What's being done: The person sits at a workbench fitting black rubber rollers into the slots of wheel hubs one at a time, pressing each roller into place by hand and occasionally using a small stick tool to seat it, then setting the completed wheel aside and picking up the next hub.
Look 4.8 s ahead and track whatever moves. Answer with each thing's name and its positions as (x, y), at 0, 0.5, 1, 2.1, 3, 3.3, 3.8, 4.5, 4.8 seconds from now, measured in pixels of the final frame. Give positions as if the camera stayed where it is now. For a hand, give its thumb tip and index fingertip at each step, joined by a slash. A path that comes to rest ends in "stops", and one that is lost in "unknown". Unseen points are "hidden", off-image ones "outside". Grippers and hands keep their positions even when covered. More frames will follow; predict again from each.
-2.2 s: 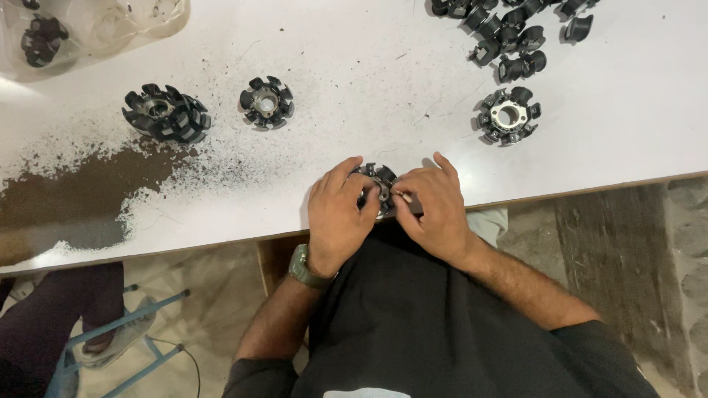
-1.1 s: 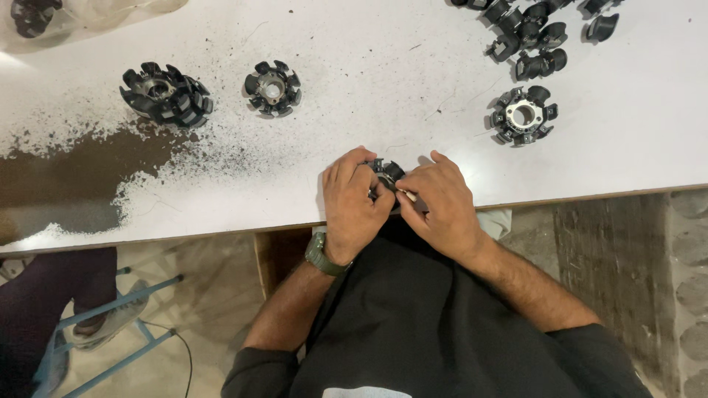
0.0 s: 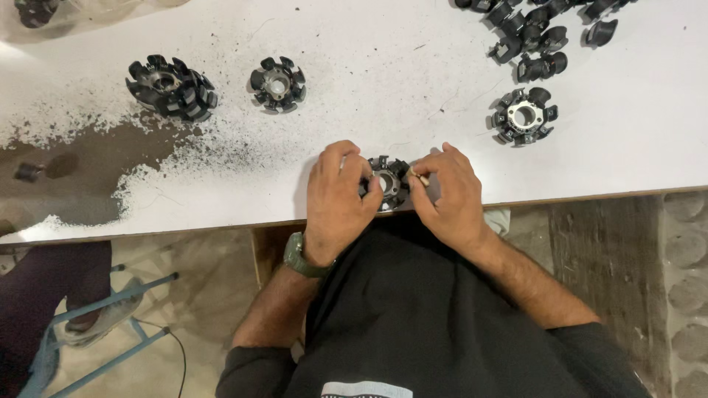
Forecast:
small blade tool with taped handle: (420, 178) (421, 180) (420, 184) (402, 181) (439, 163) (427, 179) (418, 195) (413, 195) (412, 195)
black spoked hub with metal centre: (384, 184) (389, 182) (392, 184) (392, 184) (466, 109) stops
black spoked hub with metal centre: (277, 84) (277, 84) (277, 84) (277, 84) (385, 186) stops
left hand: (375, 183)/(364, 173) (381, 177)/(377, 160) (385, 176)/(386, 164) (378, 185)/(377, 177) (358, 204)/(395, 152) (388, 190)/(384, 175) (388, 190)/(382, 179) stops
right hand: (414, 179)/(417, 171) (411, 180)/(415, 172) (410, 184)/(414, 174) (402, 187)/(402, 177) (442, 169)/(448, 161) (427, 183)/(433, 173) (410, 197)/(413, 185) (405, 193)/(409, 183) (406, 193)/(407, 183)

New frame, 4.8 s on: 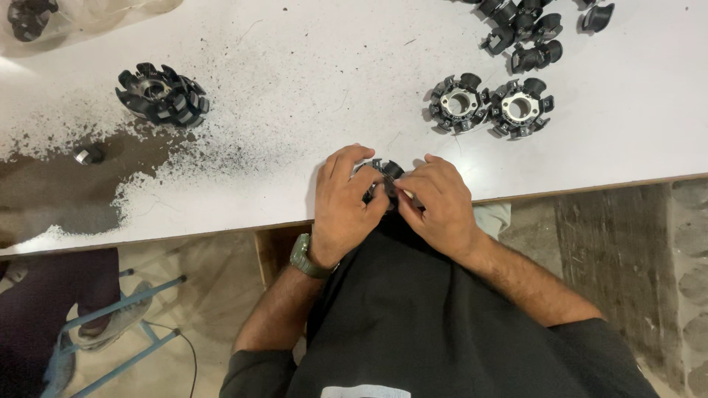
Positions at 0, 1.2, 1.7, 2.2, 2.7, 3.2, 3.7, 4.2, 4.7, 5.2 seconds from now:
small blade tool with taped handle: (406, 193) (402, 189) (410, 182) (414, 177) (410, 193) (408, 191) (410, 194) (407, 192) (395, 183) (515, 153)
black spoked hub with metal centre: (379, 186) (381, 186) (382, 184) (384, 184) (389, 188) (386, 188) (386, 188) (386, 188) (387, 188) (428, 171)
left hand: (378, 188)/(378, 180) (378, 182)/(372, 180) (376, 178)/(368, 169) (372, 175)/(372, 165) (375, 178)/(376, 168) (371, 181)/(372, 175) (372, 180)/(370, 168) (368, 185)/(371, 168) (372, 192)/(372, 181) (447, 204)/(446, 139)
right hand: (400, 192)/(400, 181) (397, 190)/(398, 180) (402, 182)/(405, 176) (405, 178)/(408, 172) (400, 193)/(402, 184) (400, 189)/(403, 182) (401, 190)/(406, 184) (399, 191)/(402, 183) (396, 192)/(395, 183) (517, 162)/(529, 158)

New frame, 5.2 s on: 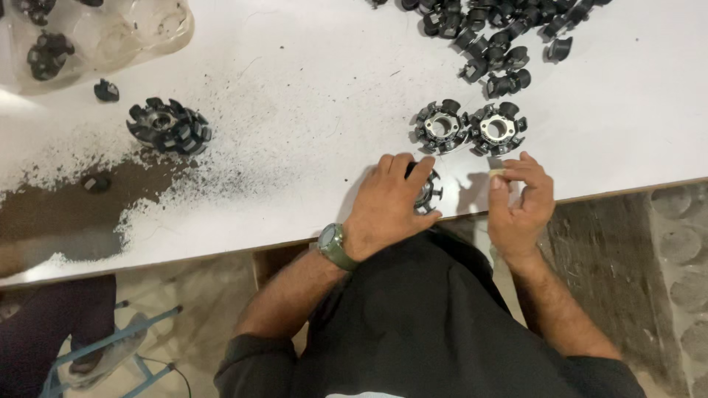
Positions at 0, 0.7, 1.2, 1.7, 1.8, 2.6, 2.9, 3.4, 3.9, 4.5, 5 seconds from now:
small blade tool with taped handle: (497, 169) (570, 168) (567, 176) (451, 187) (455, 185) (423, 200) (429, 195) (424, 185) (404, 199) stops
black spoked hub with metal centre: (497, 129) (546, 99) hidden hidden hidden hidden hidden hidden hidden hidden hidden
black spoked hub with metal centre: (417, 188) (531, 114) (667, 86) stops
black spoked hub with metal centre: (160, 121) (160, 121) (160, 121) (178, 117) (198, 119) (239, 154) (305, 178) (379, 193) (376, 194) stops
left hand: (437, 219)/(432, 158) (546, 144)/(566, 76) (436, 216)/(443, 173) (152, 68)/(155, 68) (197, 90)/(182, 80) (262, 173)/(231, 123) (330, 195)/(299, 135) (391, 201)/(381, 177) (381, 193)/(377, 184) (383, 192)/(380, 185) (378, 197)/(372, 197)
right hand: (499, 177)/(509, 172) (571, 177)/(588, 173) (565, 181)/(585, 176) (454, 189)/(458, 180) (458, 188)/(462, 180) (423, 201)/(425, 193) (422, 201)/(426, 190) (420, 194)/(429, 182) (399, 201)/(401, 191) (396, 199)/(398, 190) (393, 203)/(396, 193)

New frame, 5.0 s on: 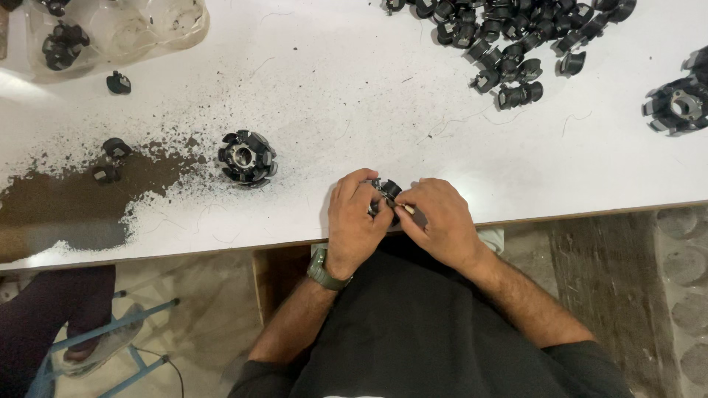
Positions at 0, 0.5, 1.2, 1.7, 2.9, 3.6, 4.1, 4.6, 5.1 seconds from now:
small blade tool with taped handle: (405, 207) (401, 205) (409, 202) (403, 210) (396, 206) (468, 170) (418, 202) (405, 207) (405, 204)
black spoked hub with metal centre: (378, 203) (378, 205) (380, 204) (383, 208) (389, 209) (468, 98) stops
black spoked hub with metal centre: (244, 156) (244, 156) (244, 156) (244, 156) (244, 156) (358, 192) (385, 198) stops
left hand: (384, 202)/(377, 202) (376, 198)/(371, 196) (372, 204)/(372, 194) (375, 197)/(371, 191) (375, 210)/(373, 204) (384, 217)/(347, 154) (391, 201)/(384, 190) (381, 202)/(380, 193) (384, 198)/(379, 198)
right hand: (398, 210)/(402, 200) (397, 208)/(399, 198) (400, 200)/(403, 193) (395, 210)/(398, 201) (394, 208)/(395, 200) (466, 174)/(474, 167) (417, 205)/(423, 195) (400, 206)/(401, 194) (400, 205)/(401, 195)

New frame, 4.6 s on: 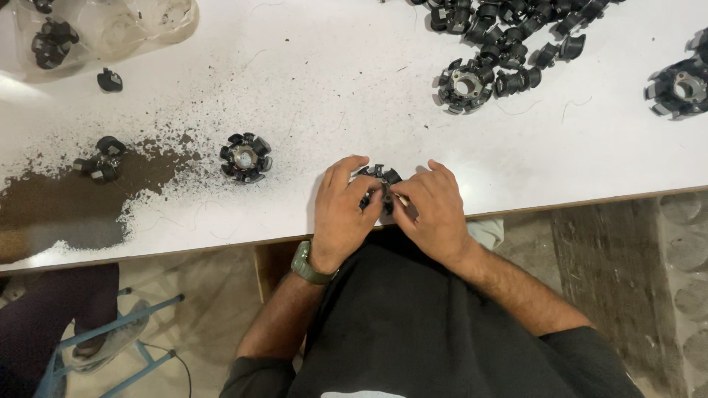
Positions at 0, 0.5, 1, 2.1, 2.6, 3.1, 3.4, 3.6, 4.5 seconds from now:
small blade tool with taped handle: (402, 199) (401, 197) (393, 199) (407, 193) (401, 203) (397, 205) (390, 202) (395, 198) (493, 149)
black spoked hub with metal centre: (377, 191) (377, 192) (377, 195) (376, 195) (380, 200) (381, 202) (381, 202) (386, 200) (480, 151)
left hand: (377, 195)/(376, 186) (380, 191)/(375, 191) (381, 194)/(374, 194) (365, 186)/(365, 180) (371, 190)/(370, 182) (365, 198)/(366, 191) (367, 199)/(367, 193) (375, 201)/(373, 195) (280, 166)/(224, 124)
right hand: (397, 198)/(397, 186) (396, 198)/(397, 188) (392, 200)/(391, 191) (398, 191)/(402, 186) (394, 204)/(394, 195) (392, 206)/(393, 198) (392, 204)/(390, 197) (392, 202)/(395, 197) (484, 147)/(492, 141)

